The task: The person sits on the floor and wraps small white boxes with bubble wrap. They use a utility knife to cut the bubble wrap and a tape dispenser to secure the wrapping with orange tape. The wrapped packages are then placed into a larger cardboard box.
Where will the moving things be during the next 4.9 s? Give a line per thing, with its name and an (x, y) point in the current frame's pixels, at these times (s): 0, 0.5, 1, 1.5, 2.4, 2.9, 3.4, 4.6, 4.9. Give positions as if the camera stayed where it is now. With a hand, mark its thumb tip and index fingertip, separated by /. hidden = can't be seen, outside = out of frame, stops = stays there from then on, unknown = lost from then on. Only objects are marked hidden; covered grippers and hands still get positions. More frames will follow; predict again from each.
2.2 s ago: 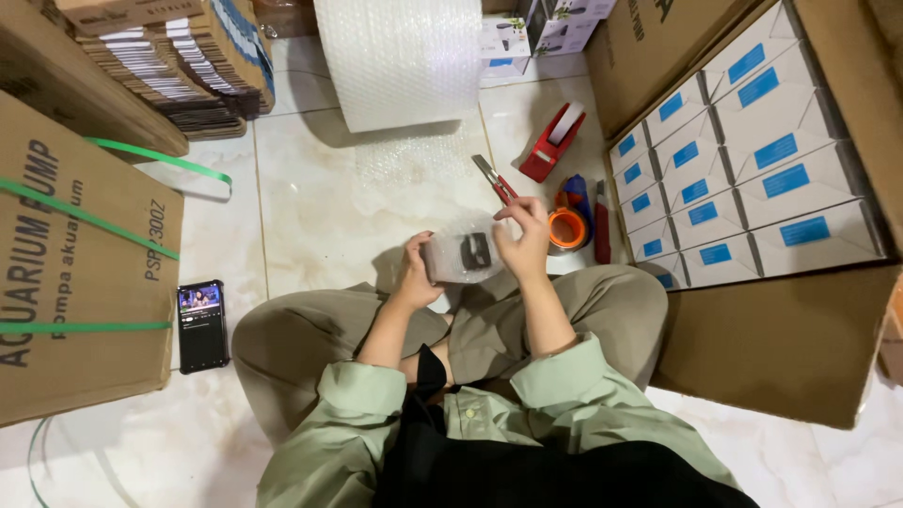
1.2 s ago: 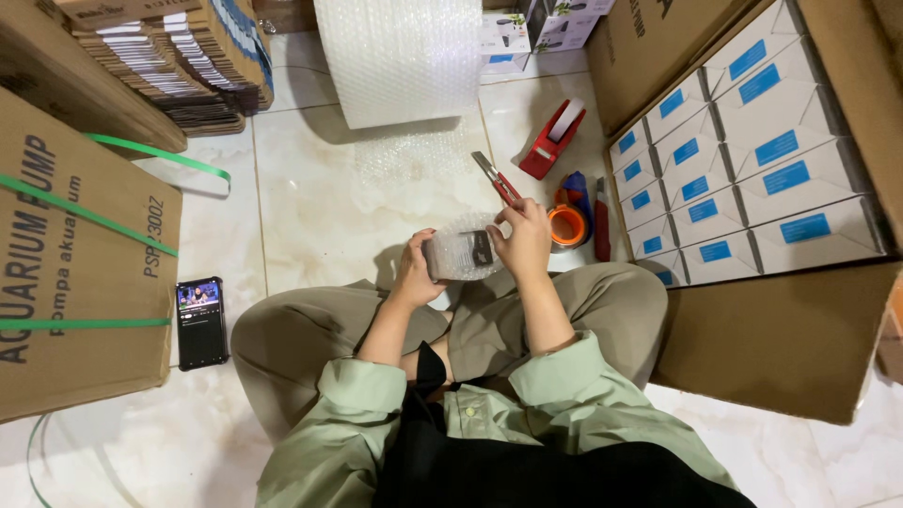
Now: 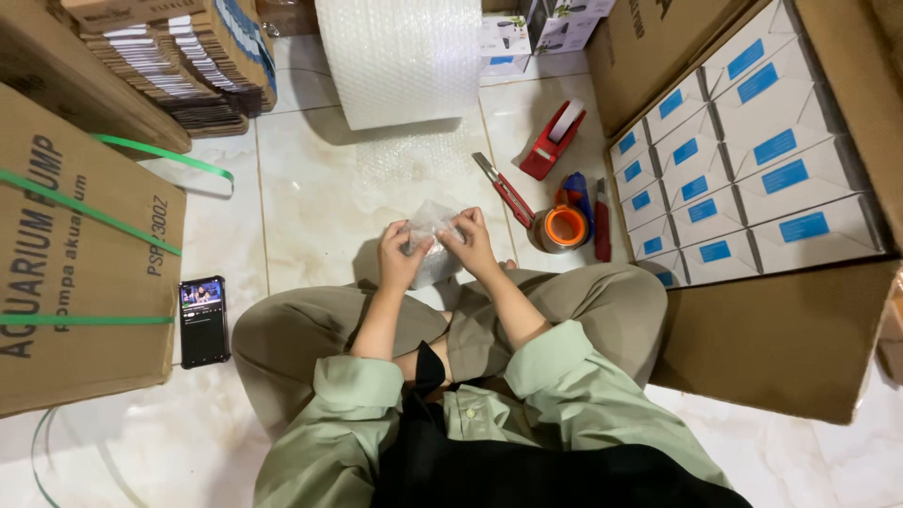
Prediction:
small bubble-wrapped box: (430, 247) (432, 257) (447, 261) (449, 253) (439, 252) (433, 262) (438, 258) (430, 249) (430, 236)
blue and orange tape gun: (566, 219) (566, 219) (566, 219) (566, 219) (566, 219) (566, 219) (566, 219) (489, 257) (481, 255)
left hand: (432, 241)/(424, 236) (430, 242)/(423, 245) (429, 257)/(434, 238) (446, 269)/(459, 257) (430, 256)/(442, 247) (435, 263)/(437, 266) (442, 260)/(427, 237) (439, 259)/(441, 233) (456, 282)/(470, 213)
right hand: (436, 234)/(447, 232) (432, 247)/(437, 233) (440, 250)/(444, 237) (549, 156)/(554, 153) (474, 172)/(471, 174) (434, 246)/(448, 260) (459, 271)/(466, 259) (487, 273)/(467, 239) (481, 273)/(460, 235)

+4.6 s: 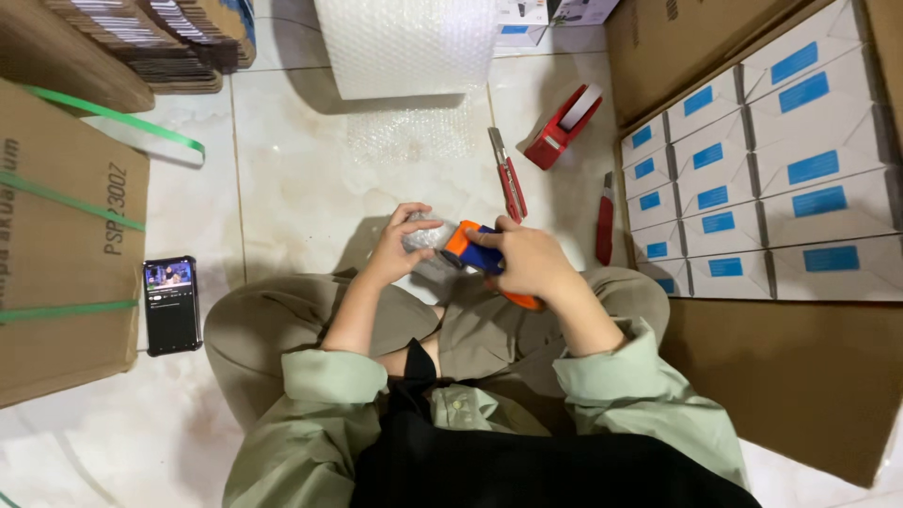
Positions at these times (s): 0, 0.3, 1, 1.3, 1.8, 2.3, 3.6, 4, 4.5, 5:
small bubble-wrapped box: (426, 243) (429, 229) (357, 213) (396, 214) (364, 203) (342, 205) (385, 209) (387, 213) (404, 225) (398, 240)
blue and orange tape gun: (491, 260) (482, 255) (434, 246) (446, 237) (438, 241) (443, 247) (448, 239) (552, 211) (563, 230) (563, 230)
left hand: (435, 254)/(440, 226) (453, 281)/(474, 209) (384, 252)/(381, 186) (422, 255)/(429, 211) (408, 244)/(404, 185) (355, 242)/(359, 196) (378, 226)/(378, 180) (379, 245)/(385, 184) (410, 256)/(390, 191) (392, 240)/(347, 201)
right hand: (490, 280)/(470, 240) (482, 278)/(461, 234) (447, 274)/(423, 232) (457, 270)/(435, 217) (460, 270)/(426, 224) (458, 275)/(432, 237) (457, 265)/(434, 227) (554, 215)/(549, 172) (440, 216)/(436, 185) (431, 224)/(430, 202)

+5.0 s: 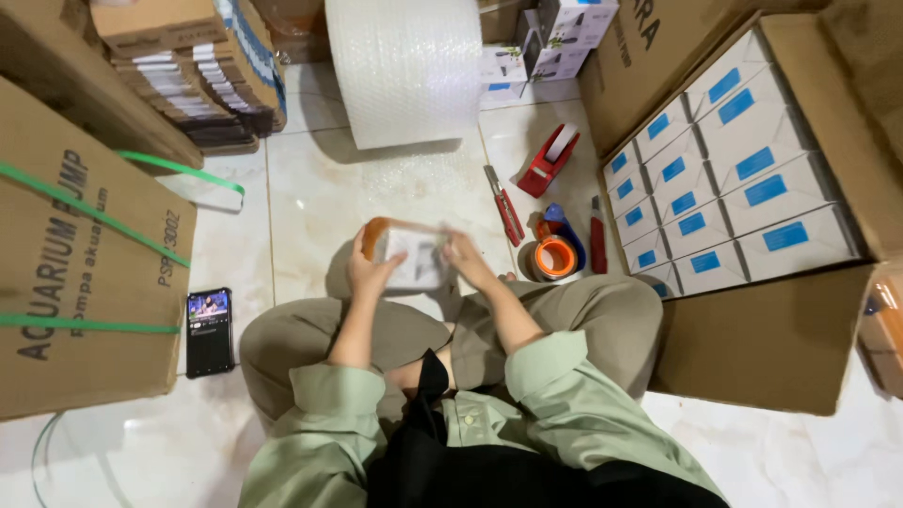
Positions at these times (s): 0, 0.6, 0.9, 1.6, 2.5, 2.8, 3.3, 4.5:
small bubble-wrapped box: (411, 255) (481, 275) outside outside outside outside hidden hidden
left hand: (406, 260)/(366, 230) (416, 255)/(436, 261) (432, 298)/(423, 258) (420, 267)/(432, 250) (415, 274)/(427, 256) (436, 293)/(427, 257) (445, 185)/(435, 163) (455, 274)/(452, 245)
right hand: (439, 242)/(437, 228) (507, 267)/(510, 245) (713, 40)/(726, 26) outside outside outside (460, 216)/(456, 199) (512, 73)/(508, 55)

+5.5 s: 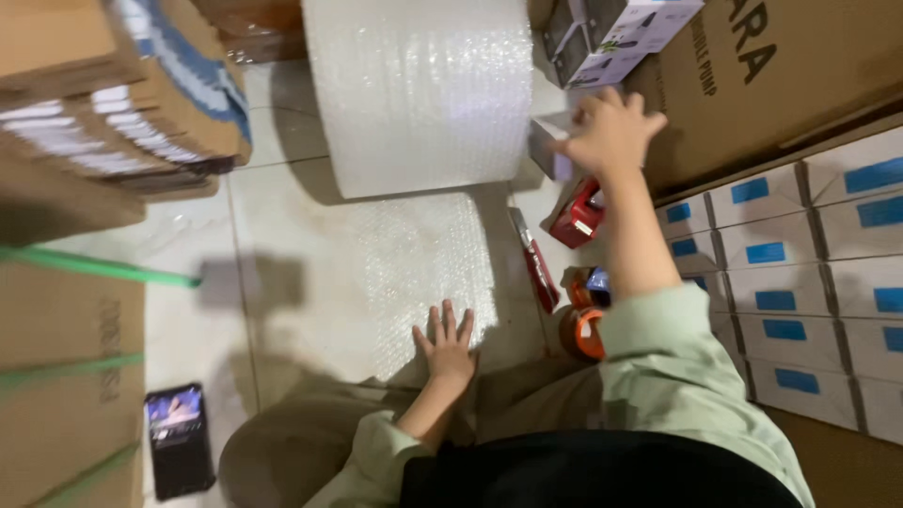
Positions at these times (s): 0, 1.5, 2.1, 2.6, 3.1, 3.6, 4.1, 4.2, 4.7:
small white printed product box: (562, 144) (439, 256) (445, 272) (445, 272) (454, 310) (451, 299) (456, 297) stops
large bubble wrap roll: (420, 87) (420, 87) (420, 87) (420, 87) (420, 87) (420, 87) (441, 150) (443, 139) (438, 111)
left hand: (480, 349)/(469, 309) (419, 281)/(393, 252) (429, 345)/(429, 336) (444, 374)/(443, 369) (434, 299)/(436, 300) (426, 269)/(431, 267) (435, 266)/(432, 267) stops
right hand: (541, 142)/(570, 123) (446, 270)/(472, 236) (446, 375)/(434, 328) (471, 367)/(469, 365) (474, 288)/(468, 289) (458, 265)/(455, 265) (458, 261)/(449, 244) (460, 251)/(451, 216) (591, 220)/(599, 222)

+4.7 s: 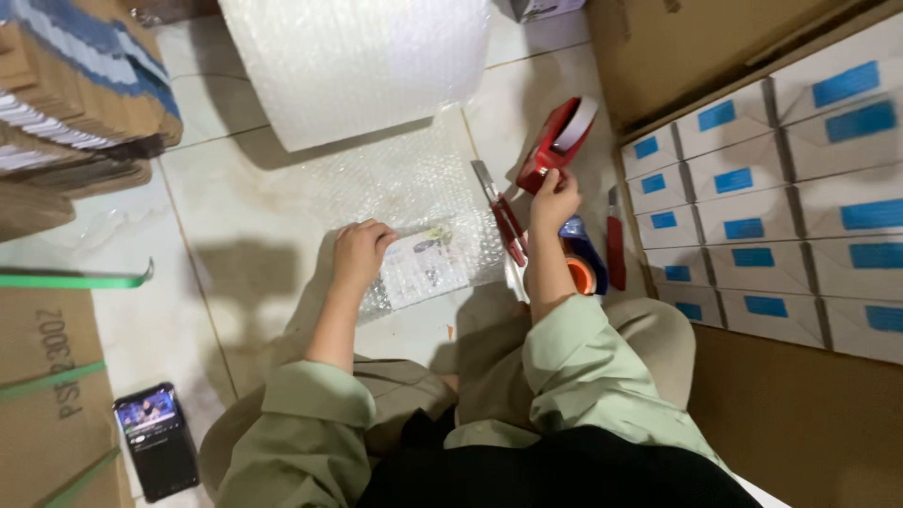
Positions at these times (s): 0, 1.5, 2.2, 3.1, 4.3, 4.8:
small white printed product box: (423, 265) (420, 265) (419, 266) (416, 292) (432, 319) (422, 295)
left hand: (395, 237)/(392, 238) (394, 232)/(393, 226) (386, 232)/(401, 230) (386, 265)/(398, 237) (419, 318)/(407, 302) (407, 268)/(400, 269)
right hand: (554, 168)/(563, 169) (401, 241)/(405, 227) (404, 242)/(404, 229) (446, 328)/(396, 266) (430, 338)/(397, 274) (409, 328)/(409, 278)

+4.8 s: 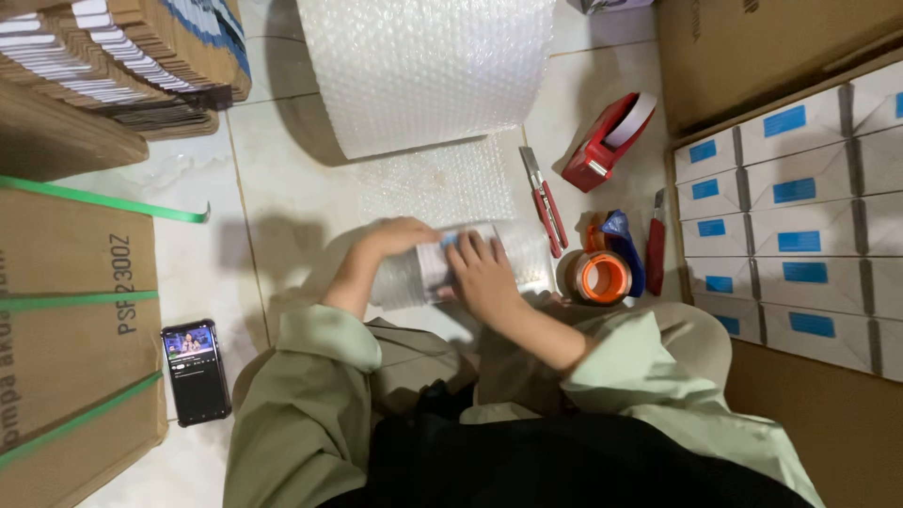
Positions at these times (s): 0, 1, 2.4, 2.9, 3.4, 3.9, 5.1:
small white printed product box: (459, 264) (450, 264) (453, 261) (439, 231) (447, 255) (453, 253) (437, 256)
large bubble wrap roll: (426, 69) (426, 69) (426, 69) (426, 69) (426, 69) (414, 27) (433, 30)
red utility knife with silver tip: (543, 202) (543, 202) (543, 202) (543, 202) (543, 202) hidden (419, 185)
left hand: (447, 237)/(438, 240) (437, 227)/(418, 232) (433, 213)/(437, 216) (398, 202)/(417, 197) (435, 233)/(427, 231) (424, 218)/(424, 228) (382, 215)/(386, 191)
right hand: (440, 296)/(447, 248) (461, 289)/(431, 239) (426, 285)/(436, 250) (414, 210)/(428, 202) (423, 233)/(428, 222) (428, 125)/(405, 92) (427, 192)/(415, 194)

